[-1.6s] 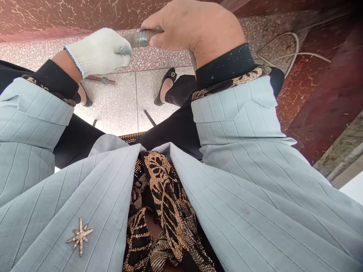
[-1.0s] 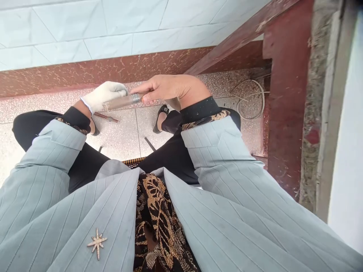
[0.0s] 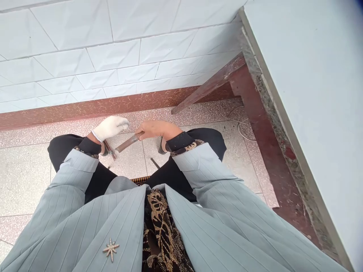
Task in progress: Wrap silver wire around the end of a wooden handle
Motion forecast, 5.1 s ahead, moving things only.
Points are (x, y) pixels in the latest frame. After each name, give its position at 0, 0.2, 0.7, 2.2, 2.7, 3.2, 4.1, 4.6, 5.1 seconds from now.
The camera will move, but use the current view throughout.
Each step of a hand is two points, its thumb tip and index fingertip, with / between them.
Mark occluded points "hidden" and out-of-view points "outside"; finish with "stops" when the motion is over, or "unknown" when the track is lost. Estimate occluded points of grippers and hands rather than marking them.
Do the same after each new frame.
bent wooden handle: (140, 135) (139, 119) (142, 124) (143, 112) (144, 121) (142, 122) (142, 137) (145, 111) (147, 109)
coil of silver wire: (126, 125) hidden hidden (125, 121) (131, 129) (130, 129) (129, 129) (134, 129) (131, 129)
left hand: (125, 125)/(126, 129) (124, 121)/(126, 125) (126, 132)/(126, 135) (126, 122)/(127, 127) (132, 131)/(128, 136) (127, 123)/(126, 126) (131, 129)/(129, 133) (134, 131)/(131, 134) (130, 131)/(127, 135)
right hand: (141, 138)/(142, 140) (134, 126)/(132, 126) (143, 128)/(142, 129) (136, 119)/(139, 119) (146, 126)/(146, 126) (133, 130)/(140, 129) (139, 143)/(144, 141) (142, 115)/(144, 117) unknown

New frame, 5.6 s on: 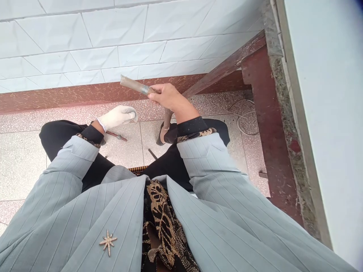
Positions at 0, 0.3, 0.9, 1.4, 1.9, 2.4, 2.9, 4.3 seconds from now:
bent wooden handle: (151, 92) (146, 111) (152, 89) (147, 120) (146, 106) (143, 109) (145, 99) hidden
coil of silver wire: (133, 115) (130, 115) (130, 113) (129, 115) (126, 113) (124, 109) (128, 111) (127, 114)
left hand: (135, 117)/(134, 121) (131, 118)/(129, 122) (136, 114)/(131, 118) (129, 117)/(127, 120) (131, 111)/(128, 114) (124, 111)/(124, 114) (131, 112)/(128, 117) (126, 116)/(126, 119)
right hand: (141, 97)/(146, 99) (147, 116)/(148, 117) (140, 90)/(141, 96) (146, 125)/(147, 125) (135, 111)/(133, 110) (144, 114)/(142, 115) (137, 104)/(134, 101) unknown

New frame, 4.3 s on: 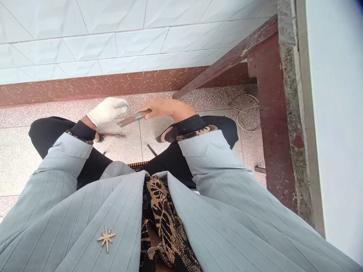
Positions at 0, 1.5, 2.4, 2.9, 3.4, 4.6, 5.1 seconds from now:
bent wooden handle: hidden (143, 99) (143, 109) (141, 114) (146, 97) (146, 97) (144, 108)
coil of silver wire: (125, 109) (125, 109) (128, 112) (129, 114) (128, 108) (129, 105) (133, 115)
left hand: (125, 110)/(125, 114) (129, 109)/(126, 114) (130, 111)/(125, 115) (131, 117)/(129, 120) (132, 109)/(127, 114) (130, 105)/(132, 110) (136, 119)/(129, 121)

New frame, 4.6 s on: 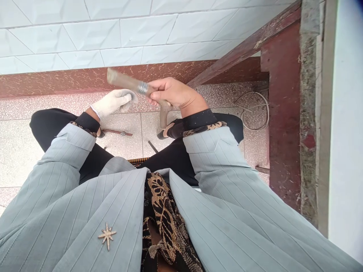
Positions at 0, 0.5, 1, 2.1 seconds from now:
bent wooden handle: (150, 91) (146, 103) (155, 93) (153, 103)
coil of silver wire: (132, 99) (135, 110) (134, 109) (132, 107)
left hand: (133, 99)/(134, 105) (138, 114)/(131, 116) unknown
right hand: (139, 97)/(146, 98) (144, 109)/(147, 108) (146, 103)/(151, 100) (148, 110)/(151, 107)

